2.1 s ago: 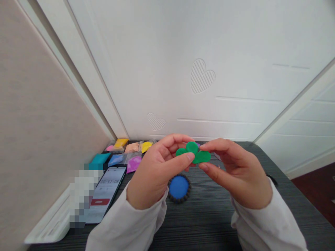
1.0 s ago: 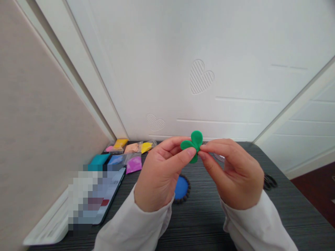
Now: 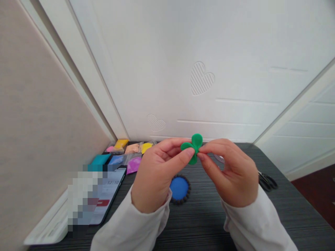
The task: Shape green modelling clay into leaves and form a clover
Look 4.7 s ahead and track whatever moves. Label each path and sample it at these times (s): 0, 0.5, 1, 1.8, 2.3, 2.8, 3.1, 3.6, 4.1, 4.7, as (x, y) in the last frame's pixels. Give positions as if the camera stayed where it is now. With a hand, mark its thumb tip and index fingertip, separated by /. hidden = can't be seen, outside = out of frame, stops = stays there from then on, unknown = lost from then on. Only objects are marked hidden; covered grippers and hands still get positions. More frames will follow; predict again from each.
left hand: (194, 151)/(195, 142) (192, 148)/(191, 140) (189, 146)/(191, 139) (190, 149)/(190, 138) (196, 158)/(196, 141) (194, 152)/(187, 130) (193, 155)/(190, 135) (190, 150)/(185, 133) (190, 150)/(182, 132) (189, 153)/(185, 131)
right hand: (201, 157)/(198, 152) (205, 158)/(204, 150) (203, 158)/(200, 152) (201, 157)/(199, 153) (202, 158)/(199, 144) (203, 151)/(202, 144) (202, 155)/(199, 147) (202, 154)/(199, 148) (203, 154)/(200, 150) (200, 158)/(201, 136)

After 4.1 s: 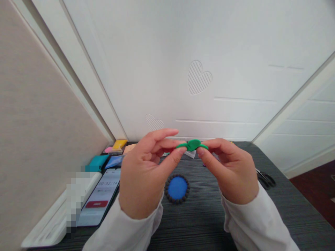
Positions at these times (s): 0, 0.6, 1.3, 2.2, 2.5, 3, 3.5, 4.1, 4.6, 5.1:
green three-leaf clay clover: (192, 145) (188, 146) (195, 149) (197, 151) (196, 149) (195, 148) (193, 147) (192, 149) (192, 144) (193, 146)
left hand: (186, 150)/(178, 131) (186, 153)/(181, 131) (188, 158)/(187, 133) (190, 160)/(192, 136) (189, 158)/(188, 135) (191, 158)/(189, 136) (189, 154)/(186, 134) (190, 151)/(186, 134) stops
right hand: (200, 154)/(198, 149) (197, 157)/(198, 135) (200, 155)/(197, 150) (200, 157)/(196, 154) (200, 157)/(195, 150) (202, 154)/(198, 148) (208, 148)/(200, 144) (207, 150)/(201, 141) (198, 157)/(196, 151) (200, 154)/(198, 150)

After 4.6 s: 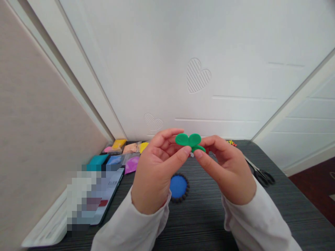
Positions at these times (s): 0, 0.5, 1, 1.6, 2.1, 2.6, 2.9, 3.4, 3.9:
green three-leaf clay clover: (191, 142) (192, 145) (194, 144) (199, 143) (200, 152) (174, 220) (157, 221) (157, 217) (157, 217)
small green clay lump: (162, 169) (162, 169) (162, 169) (162, 169) (162, 169) (163, 169) (157, 163) (162, 173) (166, 185)
left hand: (190, 149)/(183, 132) (190, 150)/(183, 131) (188, 148)/(181, 130) (183, 147)/(175, 127) (148, 136)/(147, 122) (165, 175)/(167, 164) (157, 165)/(158, 160) (161, 175)/(164, 170) (167, 188)/(167, 181)
right hand: (197, 155)/(195, 150) (199, 153)/(197, 149) (199, 151)/(196, 147) (201, 150)/(199, 145) (203, 162)/(200, 156) (176, 226)/(176, 225) (158, 228)/(159, 222) (169, 190)/(167, 178) (169, 190)/(167, 183)

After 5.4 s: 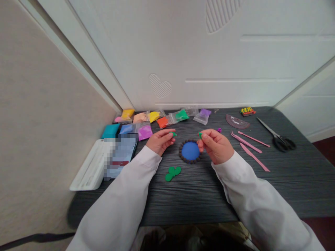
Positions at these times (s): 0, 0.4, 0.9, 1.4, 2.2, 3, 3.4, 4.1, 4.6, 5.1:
small green clay lump: (174, 135) (173, 134) (173, 135) (180, 141) (179, 139) (174, 138) (174, 139) (184, 144) (181, 143) (171, 135)
small green clay ball: (200, 135) (204, 135) (208, 142) (203, 146) (197, 154) (216, 133) (216, 126) (208, 139) (201, 149) (209, 141)
left hand: (174, 135)/(174, 130) (173, 133)/(173, 130) (173, 134)/(172, 131) (180, 143)/(180, 137) (177, 138)/(174, 136) (174, 137)/(174, 136) (174, 139)/(173, 138) (184, 148)/(183, 141) (184, 146)/(181, 142) (173, 137)/(171, 133)
right hand: (203, 135)/(201, 136) (205, 132)/(202, 131) (208, 133)/(207, 138) (196, 140)/(191, 136) (187, 158)/(189, 161) (217, 133)/(216, 125) (216, 124)/(212, 127) (188, 152)/(186, 141) (189, 152)/(189, 151) (207, 139)/(205, 135)

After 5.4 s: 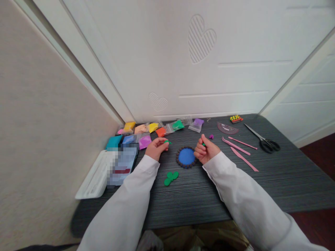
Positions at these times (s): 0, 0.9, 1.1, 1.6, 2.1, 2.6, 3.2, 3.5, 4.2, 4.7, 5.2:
small green clay ball: (204, 144) (212, 139) (213, 140) (213, 140) (213, 140) (207, 141) (211, 141) (215, 139) (210, 142) (208, 139) (207, 138)
right hand: (201, 134)/(201, 143) (212, 134)/(209, 134) (214, 131)/(211, 137) (210, 136)/(208, 135) (207, 140)/(207, 140) (206, 142)/(205, 143) (205, 144)/(211, 142) (210, 136)/(205, 138) (211, 137)/(209, 143) (208, 139)/(206, 137) (208, 140)/(210, 143)

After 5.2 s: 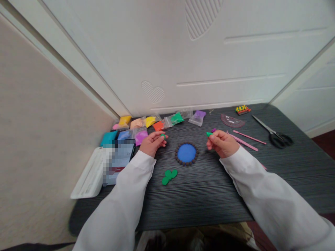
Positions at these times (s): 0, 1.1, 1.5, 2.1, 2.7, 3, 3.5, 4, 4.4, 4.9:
small green clay ball: (209, 134) (216, 133) (216, 137) (215, 140) (215, 134) (214, 134) (213, 135) (213, 131) (214, 132) (215, 137)
right hand: (210, 136)/(212, 139) (212, 133)/(210, 133) (217, 128)/(212, 134) (214, 132)/(213, 137) (212, 137)/(216, 131) unknown

